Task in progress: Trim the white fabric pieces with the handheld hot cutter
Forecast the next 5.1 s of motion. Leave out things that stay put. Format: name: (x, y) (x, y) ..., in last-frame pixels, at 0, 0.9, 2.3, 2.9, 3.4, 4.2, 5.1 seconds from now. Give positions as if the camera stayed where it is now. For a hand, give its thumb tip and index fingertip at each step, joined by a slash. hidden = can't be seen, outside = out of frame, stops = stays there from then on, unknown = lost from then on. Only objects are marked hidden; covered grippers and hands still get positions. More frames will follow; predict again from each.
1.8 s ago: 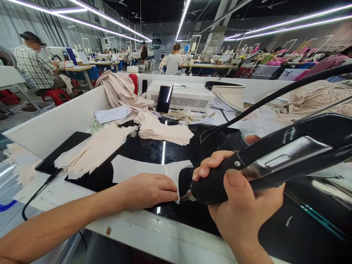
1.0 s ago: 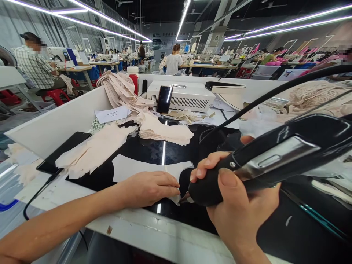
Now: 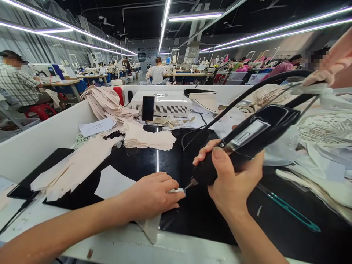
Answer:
black handheld hot cutter: (245, 143) (240, 144) (237, 146) (237, 145) (220, 142) (228, 142) (240, 148)
left hand: (178, 204)/(179, 196) (176, 204)/(175, 195) (176, 204)/(176, 195) (166, 199)/(167, 197) stops
right hand: (209, 141)/(225, 146) (208, 142)/(221, 145) (204, 144)/(219, 148) (203, 144)/(219, 146) (189, 143)/(204, 145) (197, 142)/(215, 143) (200, 150)/(222, 143)

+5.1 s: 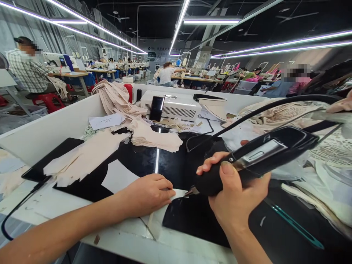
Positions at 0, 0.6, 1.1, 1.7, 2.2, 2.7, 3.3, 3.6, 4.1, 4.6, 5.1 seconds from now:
black handheld hot cutter: (257, 158) (254, 159) (271, 172) (277, 180) (257, 163) (239, 155) (233, 157) (237, 162) (234, 162) (239, 159) (238, 157)
left hand: (170, 198)/(171, 197) (169, 194)/(174, 193) (147, 205)/(164, 204) (170, 218)/(168, 202) (175, 232)/(172, 202) (174, 234)/(172, 203) (170, 229)/(171, 203) (168, 233)/(168, 204) (167, 236)/(165, 206) (169, 245)/(169, 213) (171, 252)/(170, 219)
right hand: (216, 154)/(237, 151) (213, 155)/(233, 156) (215, 165)/(240, 170) (213, 170)/(242, 172) (212, 158)/(232, 160) (200, 151)/(217, 156) (192, 152)/(212, 158) (191, 156)/(216, 161) (191, 156)/(219, 153) (193, 156)/(220, 153) (191, 154)/(218, 155)

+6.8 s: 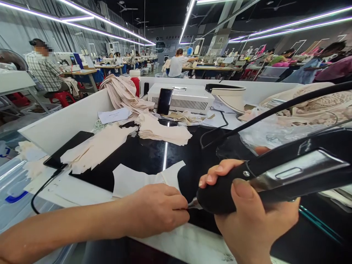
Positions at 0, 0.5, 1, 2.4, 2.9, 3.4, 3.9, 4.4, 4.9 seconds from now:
black handheld hot cutter: (286, 177) (285, 175) (284, 175) (275, 166) (263, 154) (255, 147) (264, 157) (265, 165) (270, 161)
white fabric piece: (153, 183) (153, 181) (151, 180) (151, 181) (150, 180) (150, 179) (153, 195) (154, 199) (155, 199)
left hand: (178, 209)/(174, 217) (174, 205)/(173, 213) (179, 210)/(177, 214) (173, 205)/(178, 204) (173, 206)/(179, 204) (173, 207)/(180, 204) (178, 235)/(183, 210) (177, 220)/(176, 208) (172, 218)/(177, 207)
right hand: (225, 165)/(255, 151) (225, 165)/(254, 151) (223, 165)/(256, 149) (222, 157)/(255, 144) (214, 150)/(243, 140) (211, 145)/(233, 142) (211, 152)/(232, 146) (214, 160)/(231, 152) (214, 154)/(243, 144)

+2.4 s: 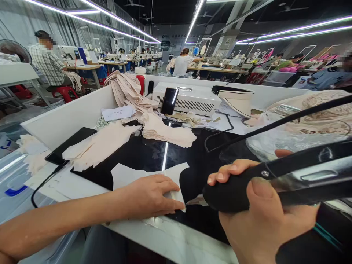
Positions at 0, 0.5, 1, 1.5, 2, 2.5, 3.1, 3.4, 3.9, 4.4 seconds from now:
black handheld hot cutter: (297, 179) (282, 165) (273, 156) (284, 168) (286, 177) (292, 174) (279, 167) (279, 169) (282, 170) (283, 170)
white fabric piece: (153, 182) (152, 181) (152, 180) (154, 196) (155, 200) (156, 201) (158, 203) (162, 209) (165, 209) (165, 212)
left hand: (175, 208)/(180, 207) (174, 209)/(181, 207) (174, 210)/(182, 207) (179, 238)/(185, 214) (178, 224)/(178, 212) (173, 221)/(179, 211) (180, 237)/(182, 212) (176, 213)/(177, 203) (157, 186)/(172, 191) (162, 195)/(176, 201)
right hand: (236, 164)/(272, 152) (227, 157)/(257, 147) (224, 150)/(246, 148) (223, 158)/(245, 153) (228, 167)/(244, 160) (227, 161)/(259, 152) (222, 160)/(252, 147) (223, 162)/(252, 148) (222, 163)/(252, 149) (222, 163)/(247, 154)

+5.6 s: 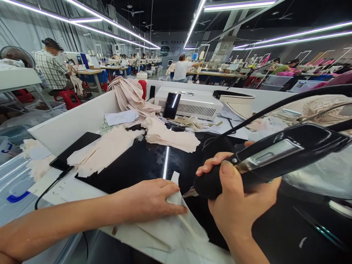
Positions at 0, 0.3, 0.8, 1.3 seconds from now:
black handheld hot cutter: (267, 159) (267, 161) (271, 162) (262, 152)
left hand: (172, 206)/(183, 208) (166, 192)/(180, 196) (157, 185)/(177, 197) (159, 188)/(178, 199)
right hand: (213, 152)/(238, 153) (216, 154)/(248, 149) (214, 156)/(243, 153) (211, 149)/(243, 145)

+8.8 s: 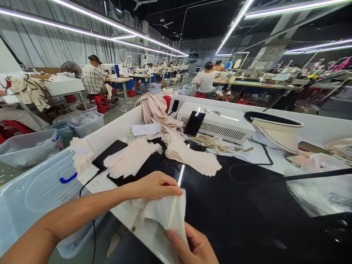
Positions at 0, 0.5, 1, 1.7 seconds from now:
black handheld hot cutter: (333, 226) (333, 226) (304, 205) (272, 182)
white fabric piece: (165, 211) (179, 219) (180, 227) (179, 229)
left hand: (187, 193)/(171, 198) (184, 219)/(183, 216) (187, 221)/(191, 228) (198, 223)/(196, 221)

